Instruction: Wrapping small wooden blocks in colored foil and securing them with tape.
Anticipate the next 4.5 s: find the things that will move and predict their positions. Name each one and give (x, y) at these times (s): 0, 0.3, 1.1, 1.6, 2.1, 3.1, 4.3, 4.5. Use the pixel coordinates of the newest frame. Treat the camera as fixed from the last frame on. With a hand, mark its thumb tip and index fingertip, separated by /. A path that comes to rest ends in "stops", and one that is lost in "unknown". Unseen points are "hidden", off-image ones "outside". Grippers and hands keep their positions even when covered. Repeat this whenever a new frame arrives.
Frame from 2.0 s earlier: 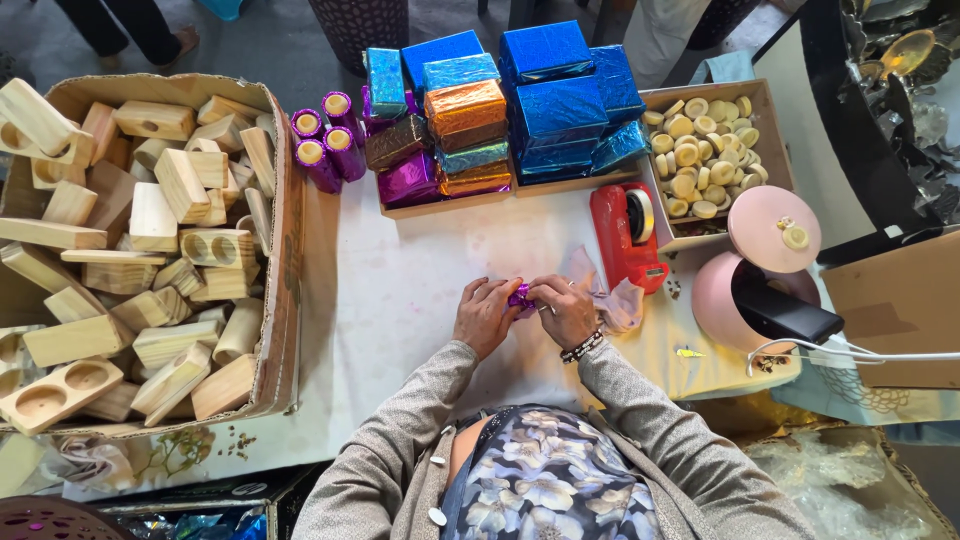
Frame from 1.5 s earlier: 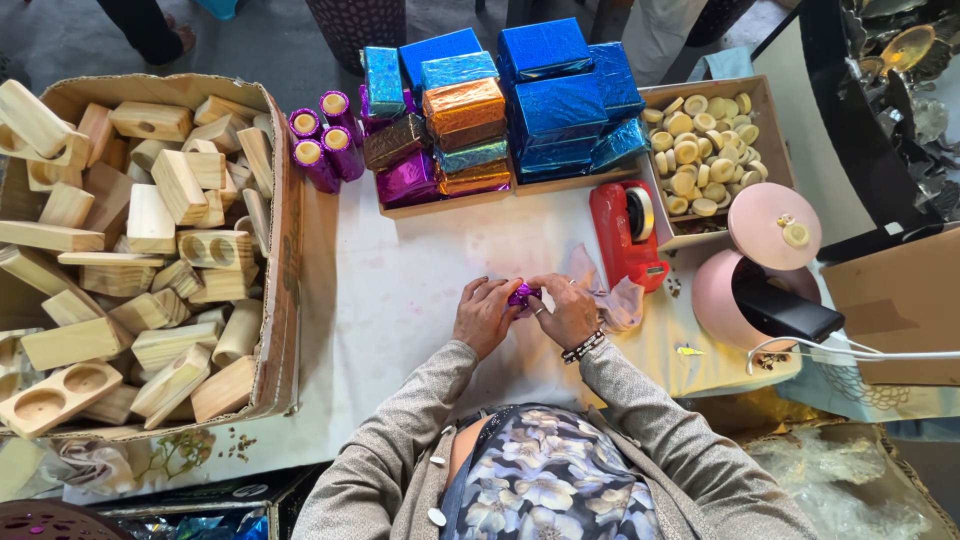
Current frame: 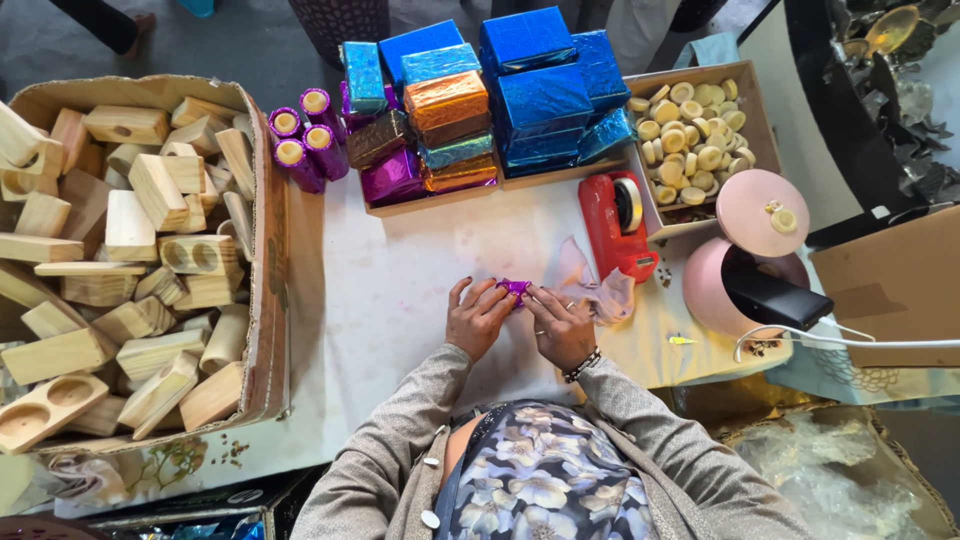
right hand: (540, 315)/(525, 295) (602, 286)/(604, 268) (640, 244)/(638, 247) (644, 261)/(645, 260) (644, 273)/(649, 271) (645, 275)/(645, 275) (570, 292)/(569, 289) (527, 297)/(527, 296)

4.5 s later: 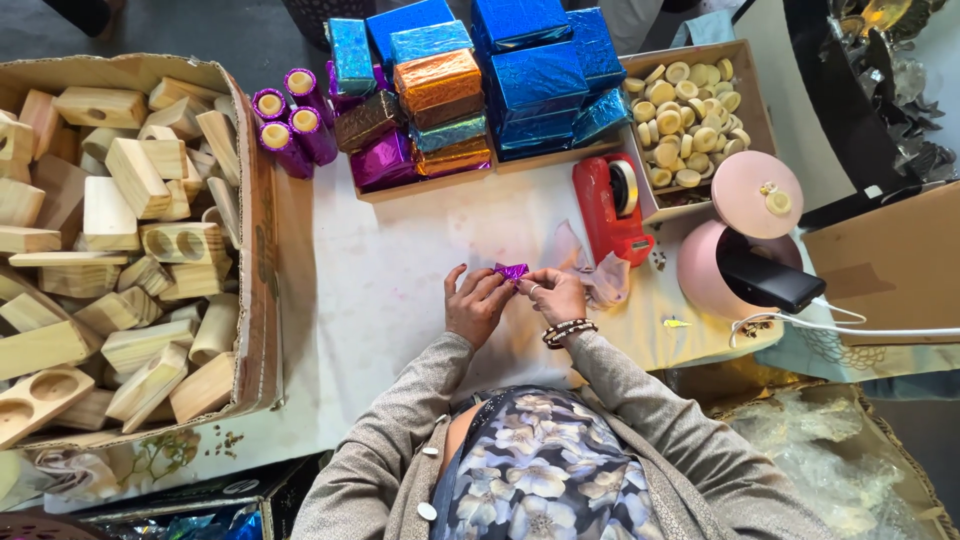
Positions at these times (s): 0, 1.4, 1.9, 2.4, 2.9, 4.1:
purple foil-wrapped block: (511, 274) (512, 278) (489, 266) (507, 294) (512, 301) (523, 284)
left hand: (507, 290)/(507, 283) (510, 296)/(511, 279) (476, 262)/(465, 246) (477, 279)/(485, 283) (478, 275)/(485, 281) (517, 296)/(515, 290)
right hand: (523, 282)/(523, 281) (521, 291)/(533, 285) (549, 302)/(552, 298) (520, 311)/(524, 261) (512, 317)/(510, 278) (519, 299)/(520, 269)

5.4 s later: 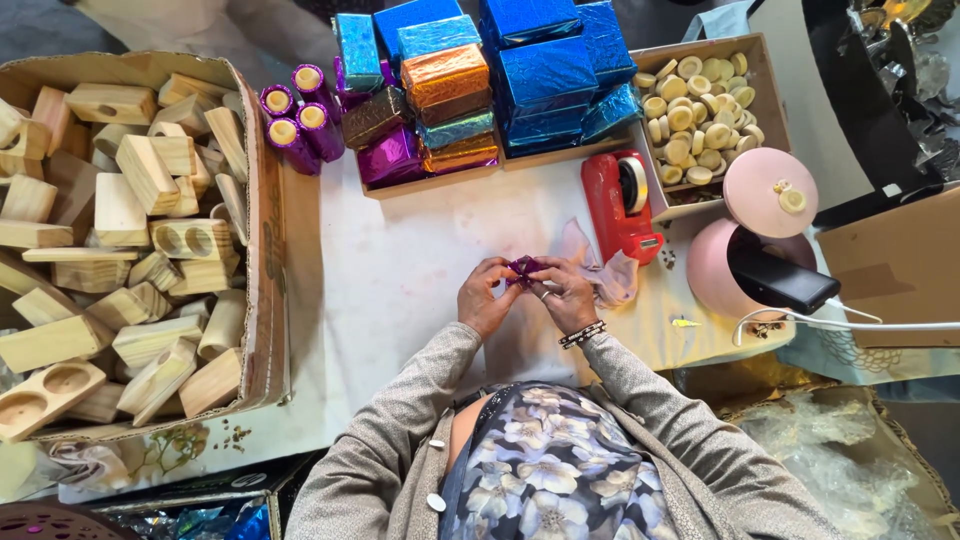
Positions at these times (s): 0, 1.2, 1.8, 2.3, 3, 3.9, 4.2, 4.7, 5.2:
right hand: (533, 285)/(531, 274) (539, 291)/(538, 282) (545, 294)/(537, 286) (550, 295)/(537, 287) (649, 231)/(654, 229) (647, 237)/(649, 234) (646, 242)/(650, 239) (643, 250)/(651, 248) (646, 250)/(658, 250)

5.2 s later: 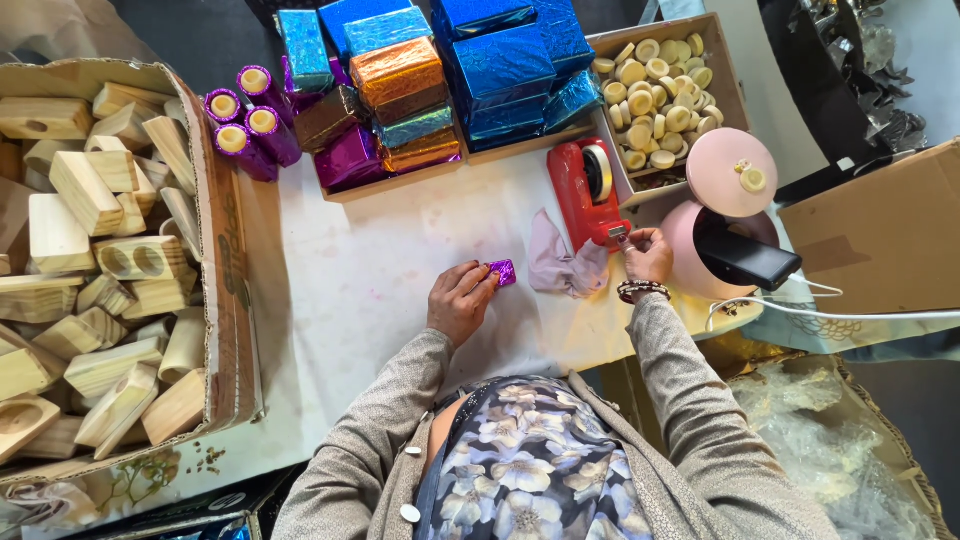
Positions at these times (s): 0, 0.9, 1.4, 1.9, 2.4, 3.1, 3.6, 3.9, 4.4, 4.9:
purple foil-wrapped block: (499, 273) (505, 274) (506, 276) (501, 274) (505, 276) (468, 257) (480, 281) (487, 281) (499, 286) (538, 230)
left hand: (489, 289)/(495, 274) (499, 291)/(499, 285) (501, 295)/(502, 292) (502, 299)/(505, 294) (499, 294)/(499, 293) (454, 257)/(442, 243) (446, 275)/(447, 273) (440, 275)/(450, 275) (466, 296)/(461, 289) (425, 305)/(428, 305)
right hand: (620, 236)/(632, 236) (511, 281)/(523, 279) (515, 285)/(526, 283) (518, 291)/(531, 288) (514, 289)/(528, 281) (524, 290)/(530, 279) (510, 301)/(505, 275) (512, 301)/(518, 271) (531, 288)/(524, 287) (574, 239)/(559, 246)

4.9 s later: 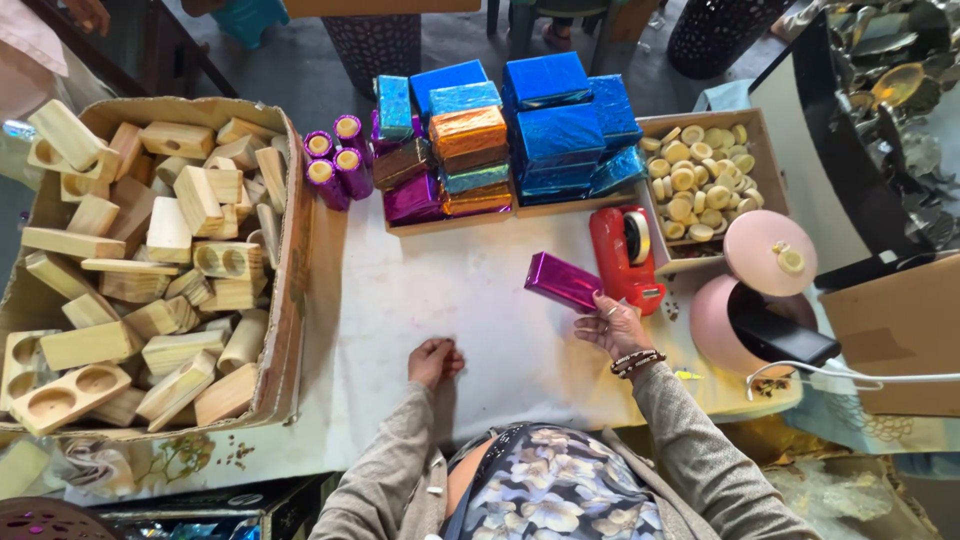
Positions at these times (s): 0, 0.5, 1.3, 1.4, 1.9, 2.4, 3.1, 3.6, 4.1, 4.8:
purple foil-wrapped block: (566, 282) (635, 221) (629, 159) (626, 157) stops
pink cloth: (597, 316) (597, 316) (597, 316) (597, 316) (597, 316) (598, 310) (600, 303) (530, 306) stops
two-hole wooden block with swivel lid: (228, 267) (228, 267) (228, 267) (228, 267) (228, 267) (228, 267) (228, 267) (228, 267) (228, 267) (200, 256)
left hand: (449, 341)/(452, 342) (445, 352)/(449, 358) (454, 348)/(459, 350) (454, 348)/(460, 350) (454, 344)/(459, 348) (445, 342)/(448, 345) (445, 337)/(448, 341) (456, 339)/(459, 341) (284, 289)/(282, 282) (221, 259)/(209, 263)
right hand: (600, 294)/(585, 299) (669, 236)/(656, 242) (654, 147)/(659, 153) (650, 143)/(659, 148) (644, 130)/(658, 137) (573, 297)/(566, 269) (595, 332)/(571, 315) (534, 330)/(523, 310) (533, 364)/(524, 317) (528, 370)/(520, 322)

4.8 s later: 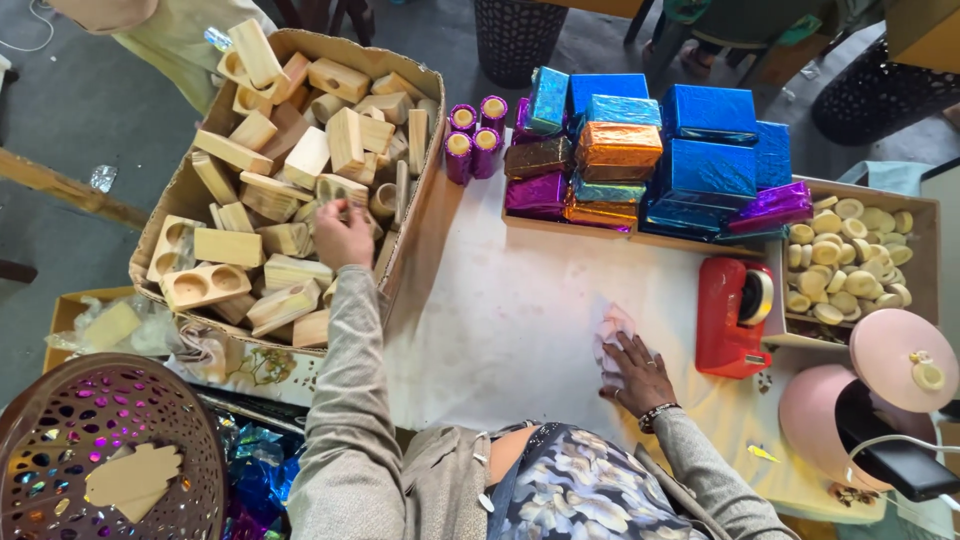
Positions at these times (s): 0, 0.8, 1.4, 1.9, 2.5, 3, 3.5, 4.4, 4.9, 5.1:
pink cloth: (617, 339) (618, 344) (578, 356) (572, 365) (568, 367) (636, 349) (593, 325) (584, 336) (594, 334) (599, 314)
two-hole wooden block with swivel lid: (343, 197) (592, 329) (575, 332) (582, 341) (558, 351) (522, 305) (564, 315) (565, 293) (557, 293) (568, 305)
left hand: (360, 205)/(348, 205) (562, 363)/(570, 362) (547, 386)/(548, 374) (528, 352)/(544, 367) (539, 351)/(565, 370) (523, 309)/(540, 293) (561, 319)/(576, 319) (572, 304)/(571, 293) (555, 296)/(573, 290) (566, 314)/(578, 307)
right hand: (602, 396)/(608, 347) (603, 404)/(609, 357) (572, 384)/(580, 353) (589, 396)/(576, 384) (586, 396)/(573, 383) (613, 395)/(618, 362) (595, 352)/(588, 334) (571, 361)/(569, 347) (596, 334)/(593, 322) (591, 344)/(585, 328)

